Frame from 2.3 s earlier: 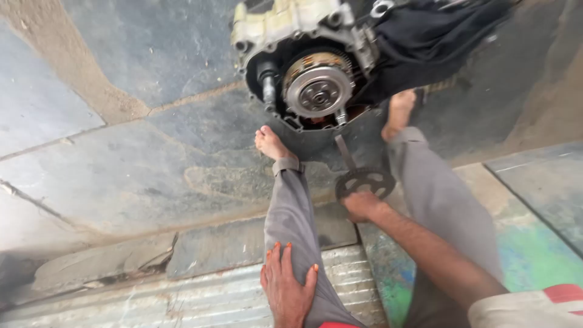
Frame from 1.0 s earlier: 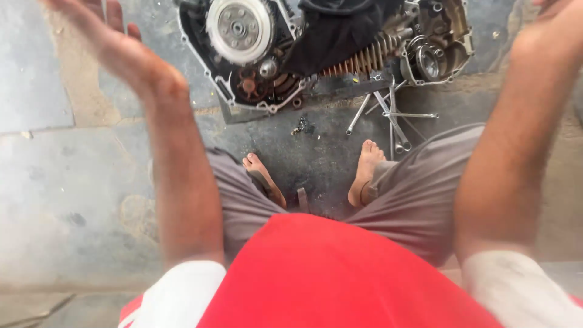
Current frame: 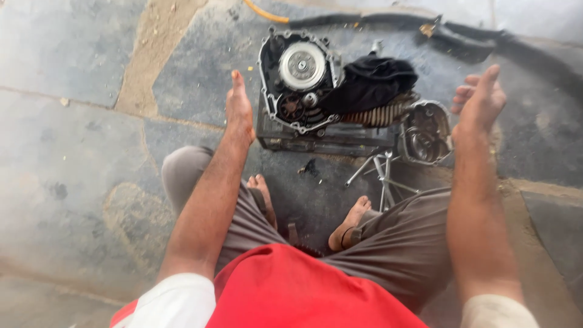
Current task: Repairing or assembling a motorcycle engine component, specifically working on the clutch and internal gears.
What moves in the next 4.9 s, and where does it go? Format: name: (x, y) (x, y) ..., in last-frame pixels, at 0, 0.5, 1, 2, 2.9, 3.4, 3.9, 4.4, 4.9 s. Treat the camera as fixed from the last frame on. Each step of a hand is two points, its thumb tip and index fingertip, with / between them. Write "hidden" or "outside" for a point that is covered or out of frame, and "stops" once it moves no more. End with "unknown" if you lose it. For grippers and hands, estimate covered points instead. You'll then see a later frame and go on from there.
motorcycle engine with exposed clutch: (328, 87) (328, 87) (314, 84) (316, 98) (323, 93) (328, 71) (331, 66) (325, 90) (324, 75)
left hand: (233, 72)/(242, 82) (258, 93)/(259, 111) (242, 102)/(253, 113) (248, 119)/(252, 134) (252, 116)/(252, 122) (254, 107)/(254, 115) (255, 101)/(255, 115) (258, 119)/(261, 129) (259, 116)/(261, 122)
right hand: (500, 65)/(471, 79) (451, 84)/(433, 96) (409, 82)/(402, 99) (403, 100)/(392, 96) (417, 100)/(409, 97) (415, 94)/(411, 92) (418, 90)/(414, 86) (414, 107)/(409, 111) (413, 87)/(407, 83)

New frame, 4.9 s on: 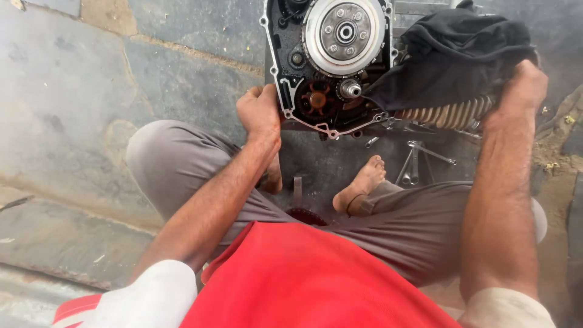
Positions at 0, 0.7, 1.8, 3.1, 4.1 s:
motorcycle engine with exposed clutch: (383, 62) (376, 56) (339, 73) (352, 84) (356, 90)
left hand: (272, 87)/(275, 99) (275, 85)/(275, 96) (248, 65)/(274, 59) (261, 77)/(286, 71) (266, 94)/(283, 93)
right hand: (509, 59)/(500, 49) (514, 48)/(505, 43) (476, 56)/(465, 49) (495, 65)/(477, 56) (492, 73)/(479, 61)

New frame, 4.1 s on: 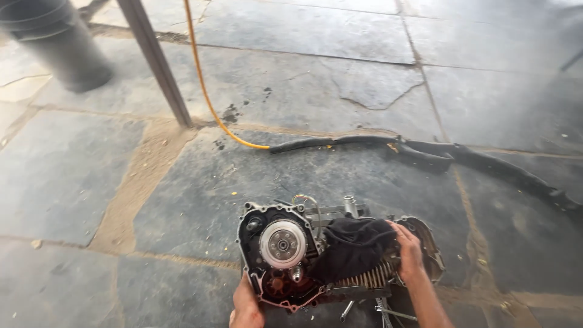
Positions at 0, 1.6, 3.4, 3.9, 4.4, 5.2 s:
motorcycle engine with exposed clutch: (312, 253) (309, 259) (342, 245) (332, 246) (324, 247) (324, 247)
left hand: (244, 268)/(258, 265) (231, 286)/(240, 290) (242, 248)/(251, 245) unknown
right hand: (393, 227)/(383, 221) (393, 231)/(384, 234) (554, 245)/(497, 229) outside (407, 221)/(435, 200) (360, 213)/(369, 194)

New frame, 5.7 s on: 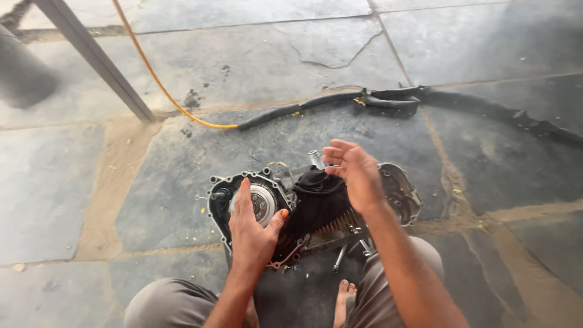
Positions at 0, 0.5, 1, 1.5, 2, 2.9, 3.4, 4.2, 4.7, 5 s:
left hand: (282, 213)/(243, 181) (205, 165)/(207, 158) (81, 184)/(123, 156) (217, 231)/(197, 188) (229, 216)/(213, 174) (242, 232)/(223, 182) (238, 221)/(219, 182) (221, 205)/(217, 202) stops
right hand: (341, 157)/(334, 147) (350, 167)/(354, 157) (467, 157)/(416, 143) (398, 175)/(420, 151) unknown

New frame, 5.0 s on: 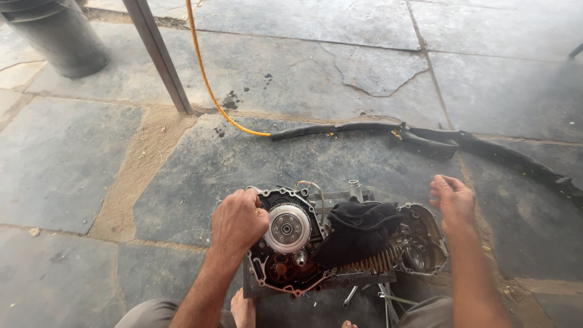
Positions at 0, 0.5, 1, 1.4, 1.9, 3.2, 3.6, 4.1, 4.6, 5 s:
left hand: (255, 211)/(254, 207) (257, 207)/(257, 198) (264, 209)/(256, 203) (303, 228)/(289, 168) (317, 256)/(299, 171) (267, 223)/(251, 196) (251, 215)/(243, 202) (261, 225)/(252, 204) (258, 215)/(249, 198) (249, 200)/(240, 184)
right hand: (438, 179)/(437, 179) (533, 194)/(450, 179) outside/(547, 200) (402, 325)/(398, 233) (384, 261)/(395, 181) (498, 210)/(510, 209) (496, 215)/(493, 215) (455, 230)/(460, 233) (401, 257)/(417, 257) (406, 256)/(413, 253)

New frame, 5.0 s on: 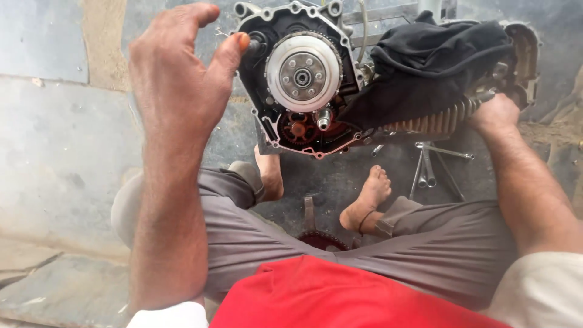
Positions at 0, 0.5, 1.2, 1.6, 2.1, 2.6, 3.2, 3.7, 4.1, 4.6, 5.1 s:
black cloth rag: (428, 68) (428, 68) (357, 90) (399, 118) (493, 80) (450, 115) (403, 145) (384, 140) (380, 169) (388, 134) (401, 173)
left hand: (235, 38)/(211, 5) (230, 44)/(204, 11) (380, 106)/(398, 99) (388, 120)/(433, 91) (473, 294)/(480, 121) (474, 311)/(428, 125) (396, 241)/(438, 149) (379, 215)/(410, 149) (391, 237)/(417, 164) (331, 192)/(349, 116) (383, 258)/(373, 154)
right hand: (467, 107)/(478, 104) outside (418, 106)/(434, 85) (447, 122)/(464, 86) (564, 29)/(518, 30) (464, 128)/(443, 111) (431, 162)/(431, 128) (422, 152)/(421, 121) (421, 149)/(403, 150) (447, 142)/(411, 141) (429, 137)/(413, 144)

